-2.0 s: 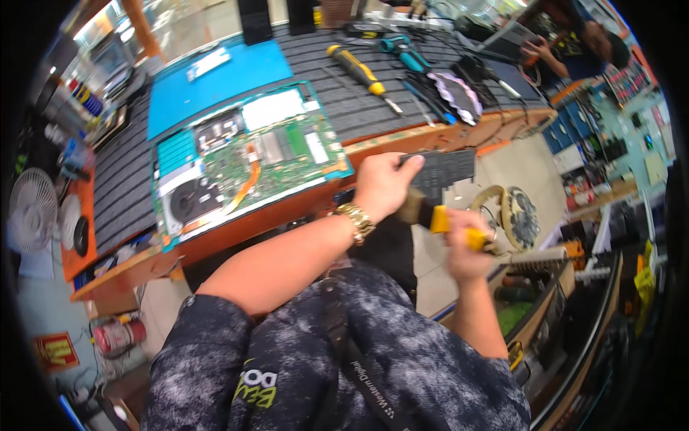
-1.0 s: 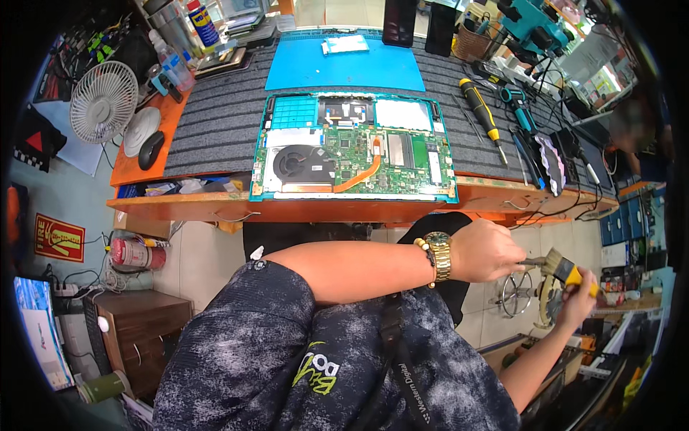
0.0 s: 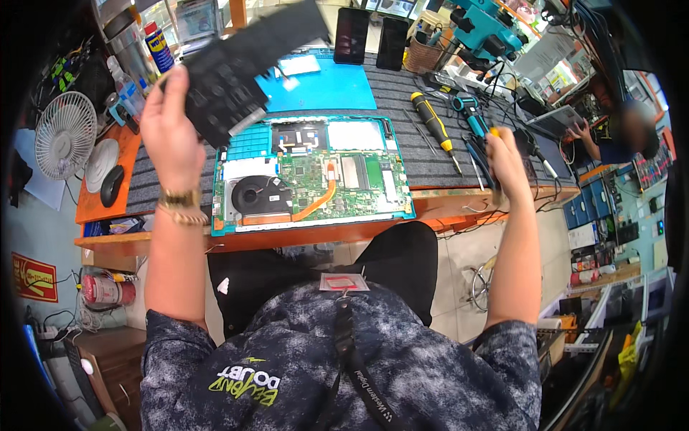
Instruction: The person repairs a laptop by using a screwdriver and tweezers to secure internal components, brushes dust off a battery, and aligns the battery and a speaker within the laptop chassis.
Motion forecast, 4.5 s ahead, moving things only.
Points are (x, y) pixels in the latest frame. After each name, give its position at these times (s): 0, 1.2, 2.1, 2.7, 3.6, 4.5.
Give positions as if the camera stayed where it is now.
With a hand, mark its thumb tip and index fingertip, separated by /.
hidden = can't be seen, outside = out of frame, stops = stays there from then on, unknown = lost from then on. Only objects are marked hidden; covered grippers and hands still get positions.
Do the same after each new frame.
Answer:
black laptop battery: (242, 70) (217, 102) (232, 105) hidden hidden hidden
yellow-handled paintbrush: (495, 167) (429, 134) stops
left hand: (174, 74)/(188, 67) (177, 67)/(190, 61) (186, 66)/(198, 61) stops
right hand: (492, 137)/(491, 137) (471, 110)/(473, 112) (308, 192)/(280, 178) (293, 198)/(271, 184) stops

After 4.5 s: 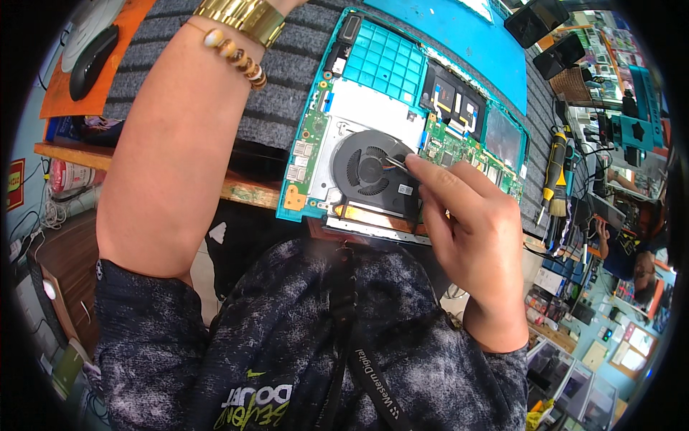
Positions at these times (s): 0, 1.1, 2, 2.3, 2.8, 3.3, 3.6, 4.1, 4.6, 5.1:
right hand: (429, 201)/(418, 166) (420, 207)/(411, 174) (430, 191)/(427, 175) (425, 198)/(421, 177) (416, 197)/(408, 178) (414, 197)/(395, 163) (412, 200)/(391, 165) (416, 194)/(397, 161) (434, 191)/(412, 161) (548, 273)/(551, 253)

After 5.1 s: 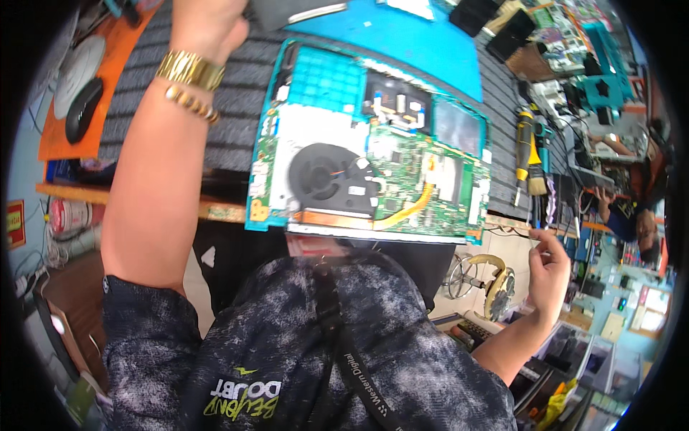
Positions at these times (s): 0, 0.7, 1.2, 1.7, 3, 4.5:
black laptop battery: (296, 11) outside (462, 0) (438, 43) outside outside
hard drive in blue caddy: (409, 6) (409, 6) (409, 6) (409, 6) outside (548, 92)
left hand: outside outside outside outside/(335, 11) outside outside
right hand: (536, 253)/(534, 233) (526, 248)/(526, 248) (528, 172)/(531, 171) (530, 168)/(533, 165) (393, 19)/outside (549, 96)/(528, 62)

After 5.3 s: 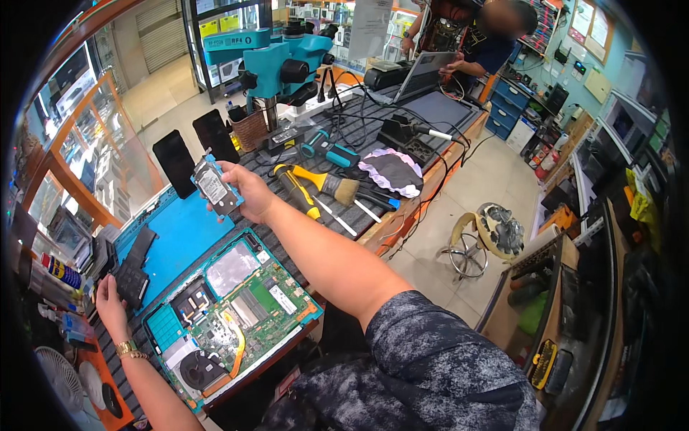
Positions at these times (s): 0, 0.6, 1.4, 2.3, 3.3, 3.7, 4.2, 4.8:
hard drive in blue caddy: (216, 185) (212, 189) (176, 244) (179, 273) (177, 274) (177, 274) (171, 273) (184, 265)
left hand: (111, 278)/(112, 277) (115, 277)/(117, 277) (137, 277)/(127, 254) (183, 288)/(154, 249) (180, 289)/(150, 252) (179, 290)/(151, 253) (180, 291)/(148, 253) (182, 287)/(170, 270)
right hand: (225, 175)/(205, 172) (221, 179)/(204, 173) (196, 252)/(180, 228) (197, 290)/(174, 256) (199, 295)/(173, 259) (199, 296)/(173, 260) (201, 294)/(172, 260) (239, 255)/(205, 222)

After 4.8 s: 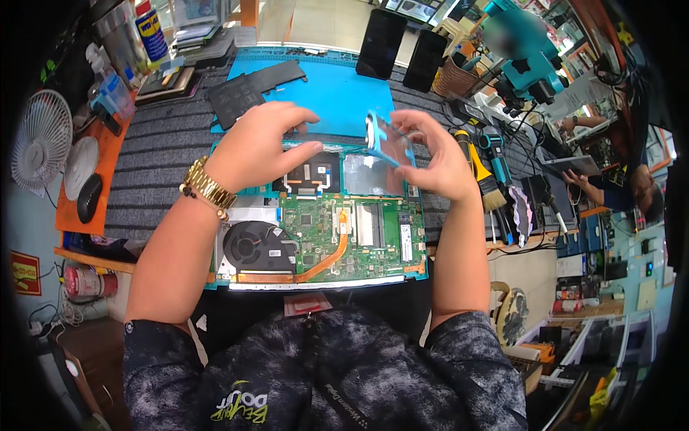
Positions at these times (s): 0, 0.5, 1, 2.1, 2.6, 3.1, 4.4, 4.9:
hard drive in blue caddy: (390, 141) (371, 172) (369, 173) (368, 173) (368, 172) (370, 173) (366, 164) (366, 164)
left hand: (316, 149)/(314, 121) (318, 149)/(312, 134) stops
right hand: (405, 173)/(397, 116) (393, 196)/(376, 150) (393, 195)/(374, 152) (390, 196)/(373, 153) (388, 193)/(373, 155) (390, 185)/(380, 150) (436, 164)/(433, 160) (382, 190)/(382, 184)

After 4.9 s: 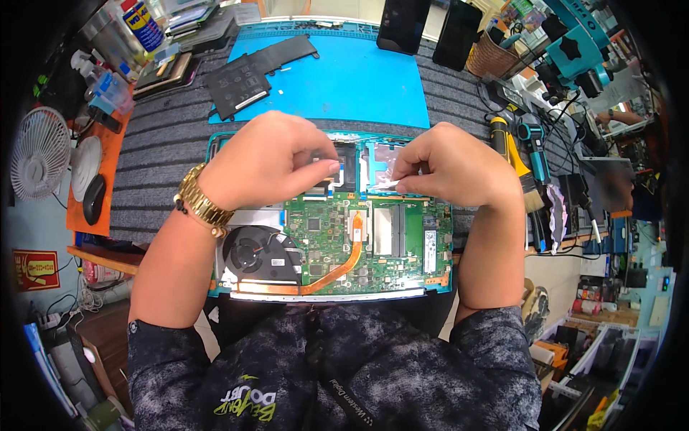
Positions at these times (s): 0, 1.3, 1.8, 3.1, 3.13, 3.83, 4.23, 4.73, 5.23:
white ribbon cable with blue tip: (385, 183) (377, 189) stops
left hand: (331, 168)/(329, 162) (327, 204)/(344, 192) (328, 217)/(354, 200) (328, 217)/(353, 192) (328, 217)/(353, 192) (327, 219)/(356, 195) (329, 213)/(354, 195) stops

